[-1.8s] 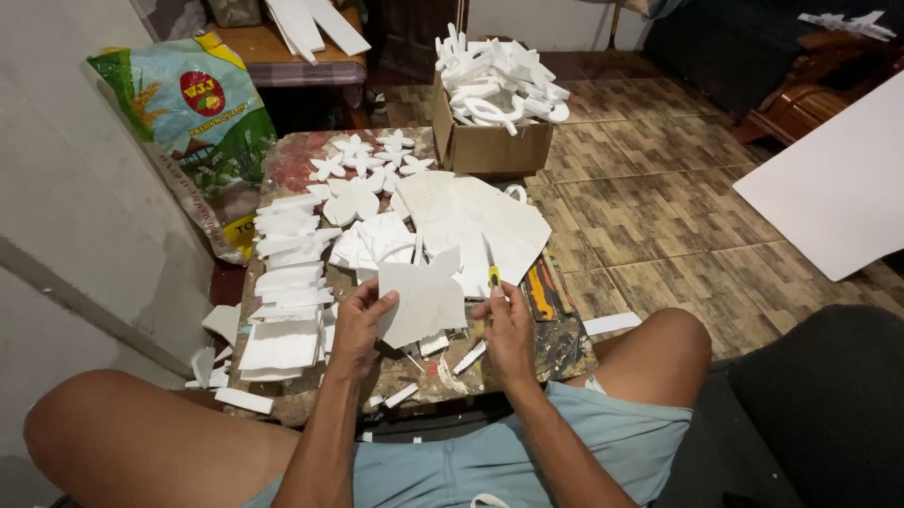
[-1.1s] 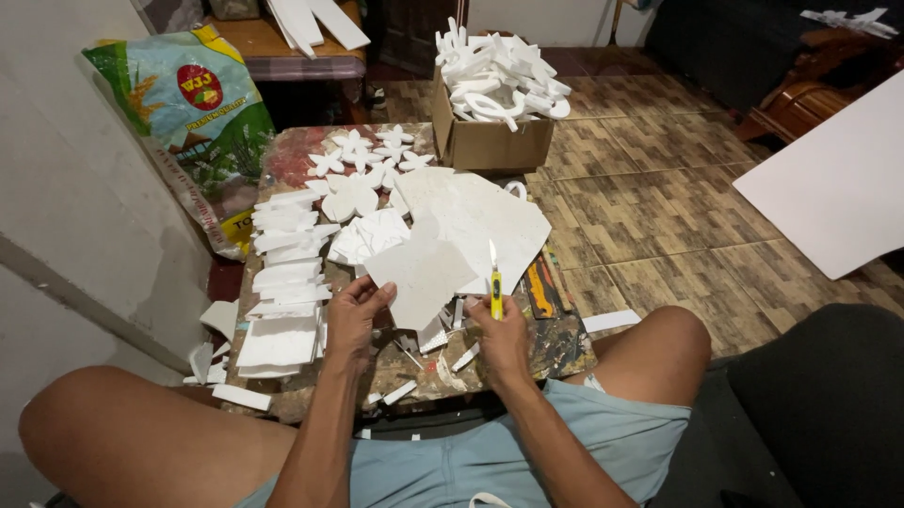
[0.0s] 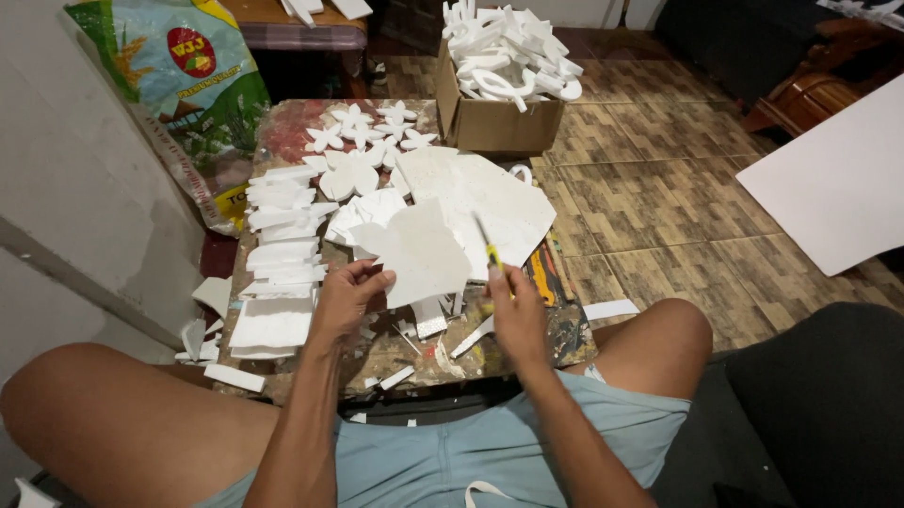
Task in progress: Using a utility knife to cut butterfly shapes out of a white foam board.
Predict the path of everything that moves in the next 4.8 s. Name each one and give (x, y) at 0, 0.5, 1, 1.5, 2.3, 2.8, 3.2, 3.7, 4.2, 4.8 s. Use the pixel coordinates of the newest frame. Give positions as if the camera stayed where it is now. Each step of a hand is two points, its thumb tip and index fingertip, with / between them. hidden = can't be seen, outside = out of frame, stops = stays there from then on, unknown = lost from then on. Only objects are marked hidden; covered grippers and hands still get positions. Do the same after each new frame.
yellow utility knife: (493, 255) (445, 295) (458, 290) (447, 295) stops
left hand: (393, 272)/(386, 270) (393, 274)/(387, 275) (394, 271)/(388, 269) (397, 275)/(390, 269) (398, 273)/(393, 267) (401, 275)/(395, 269) (402, 276)/(396, 271) (402, 277)/(394, 272) (403, 278)/(397, 274) (410, 282)/(399, 276)
right hand: (487, 274)/(478, 280) (463, 322)/(452, 299) (470, 317)/(466, 295) (462, 323)/(455, 300) (464, 329)/(453, 298) (460, 334)/(447, 307) (459, 338)/(445, 308) (458, 335)/(445, 308) (452, 329)/(445, 316) (467, 322)/(452, 308)

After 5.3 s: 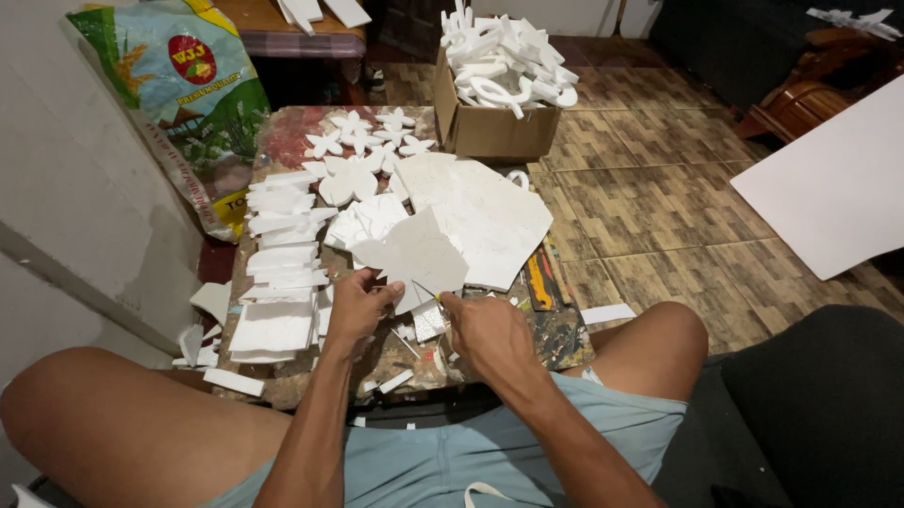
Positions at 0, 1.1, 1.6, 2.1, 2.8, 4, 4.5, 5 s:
white foam butterfly cutout: (417, 258) (420, 273) (416, 290) (424, 286) (410, 258) (423, 250) (419, 246) (414, 241)
yellow utility knife: (439, 299) (415, 338) (376, 344) (383, 340) (441, 296) (437, 295) (432, 293) (429, 292)
left hand: (405, 284)/(393, 278) (394, 269)/(380, 261) (374, 247)/(395, 263) (387, 258)/(392, 270) (398, 275)/(389, 270) (405, 276)/(393, 267) (402, 274)/(389, 264) (400, 267)/(386, 261)
right hand: (461, 324)/(445, 310) (408, 354)/(406, 329) (365, 350)/(372, 339) (374, 344)/(383, 329) (451, 325)/(441, 308) (448, 325)/(445, 316) (447, 316)/(441, 318) (435, 318)/(426, 308)

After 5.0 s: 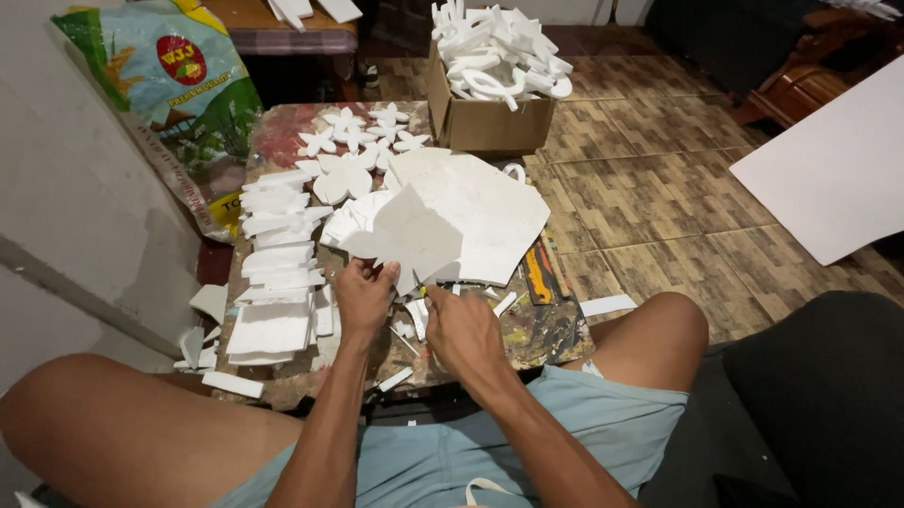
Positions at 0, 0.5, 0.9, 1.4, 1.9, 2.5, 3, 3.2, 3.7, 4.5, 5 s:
white foam butterfly cutout: (408, 238) (402, 235) (399, 234) (396, 231) (388, 228) (387, 225) (386, 228) (412, 244) (401, 254) (380, 260) (381, 259)
yellow utility knife: (424, 291) (422, 290) (416, 294) (412, 295) (409, 294) (411, 298) (478, 261) (486, 250) (469, 234) (430, 250) (427, 250)
left hand: (395, 266)/(381, 260) (394, 267)/(380, 266) (390, 265)/(375, 265) (388, 261)/(372, 262) (375, 259)/(363, 260) (381, 253)/(368, 257) (382, 250)/(368, 250) (404, 275)/(385, 265) (389, 284)/(377, 278) (385, 264)/(369, 262) (393, 257)/(374, 255)
right hand: (430, 317)/(422, 306) (422, 310)/(416, 302) (418, 310)/(412, 300) (417, 313)/(410, 302) (416, 314)/(407, 302) (418, 323)/(408, 305) (480, 284)/(475, 279) (468, 252)/(486, 244) (472, 250)/(472, 239) (438, 280)/(432, 258) (432, 275)/(427, 260)

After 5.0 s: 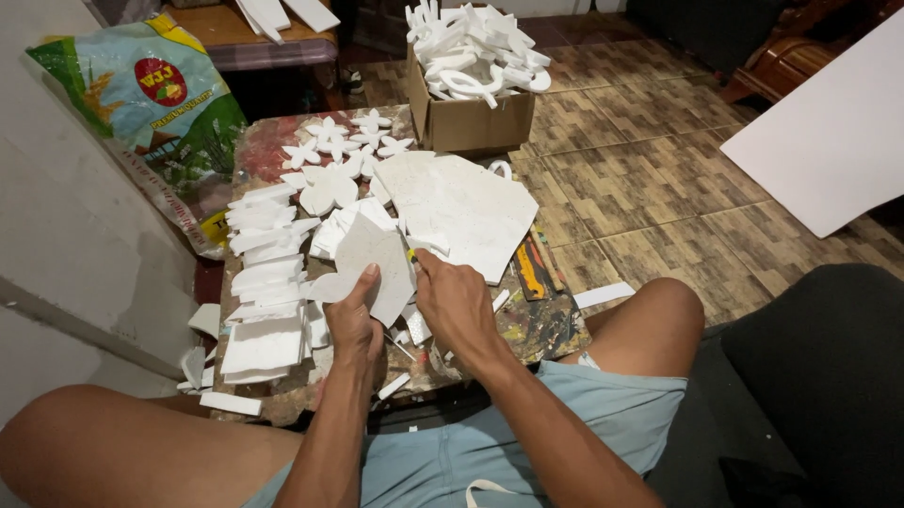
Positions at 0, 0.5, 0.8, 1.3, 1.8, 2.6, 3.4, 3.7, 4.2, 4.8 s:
yellow utility knife: (412, 255) (408, 258) (409, 262) (407, 269) (405, 273) (403, 283) (406, 278) (406, 285) stops
right hand: (419, 280)/(414, 265) (413, 276)/(406, 265) (419, 285)/(412, 275) (415, 288)/(406, 274) (415, 293)/(404, 283) (413, 305)/(402, 297) (409, 297)/(401, 289) (409, 300)/(402, 296) (410, 301)/(402, 297) (407, 304)/(399, 303)

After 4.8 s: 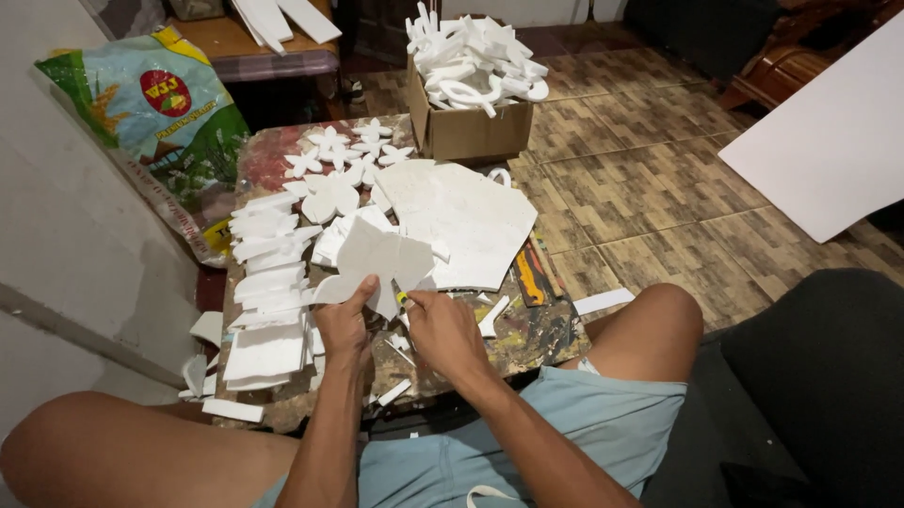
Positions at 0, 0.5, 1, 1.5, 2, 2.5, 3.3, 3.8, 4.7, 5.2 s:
white foam butterfly cutout: (376, 264) (378, 260) (370, 260) (357, 261) (386, 286) (376, 289) (374, 286) (371, 284) stops
yellow utility knife: (403, 296) (404, 296) (408, 296) (440, 282) (459, 288) (424, 287) (417, 288) (416, 293) stops
left hand: (379, 283)/(357, 283) (390, 285)/(369, 284) (395, 276)/(370, 272) (354, 269)/(385, 260) (396, 288)/(379, 273) (388, 286)/(368, 284) stops
right hand: (406, 309)/(398, 308) (414, 305)/(404, 302) (415, 313)/(407, 308) (416, 292)/(429, 292) (432, 307)/(449, 290) (432, 311)/(431, 289) (430, 317)/(424, 302) (431, 320)/(425, 307) (422, 316)/(421, 303) (419, 325)/(417, 317)

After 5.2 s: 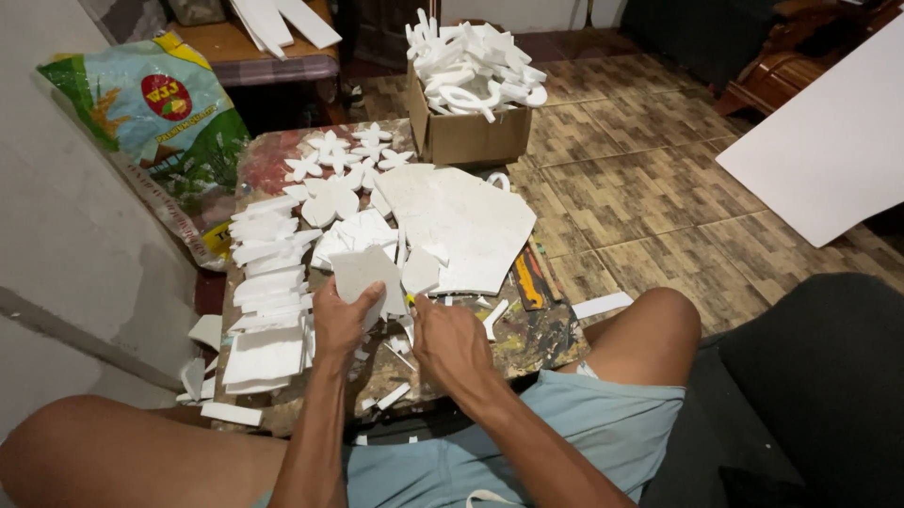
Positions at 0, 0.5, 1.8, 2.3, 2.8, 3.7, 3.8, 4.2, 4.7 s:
white foam butterfly cutout: (366, 282) (373, 282) (378, 284) (354, 278) (418, 285) (409, 273) (407, 273) stops
yellow utility knife: (411, 299) (417, 303) (433, 299) (468, 274) (468, 250) (454, 293) (453, 292) (450, 293) (462, 286)
left hand: (392, 285)/(368, 288) (398, 285)/(376, 284) (398, 290)/(377, 285) (360, 285)/(344, 268) (376, 287)/(369, 263) (384, 291)/(372, 268) (384, 291)/(376, 265) (383, 295)/(377, 275) (385, 294)/(374, 274)
right hand: (419, 328)/(417, 320) (422, 326)/(426, 336) (442, 306)/(437, 318) (455, 289)/(454, 292) (454, 271)/(452, 254) (432, 304)/(437, 287) (430, 304)/(435, 287) (427, 307)/(434, 288) (441, 301)/(443, 284)

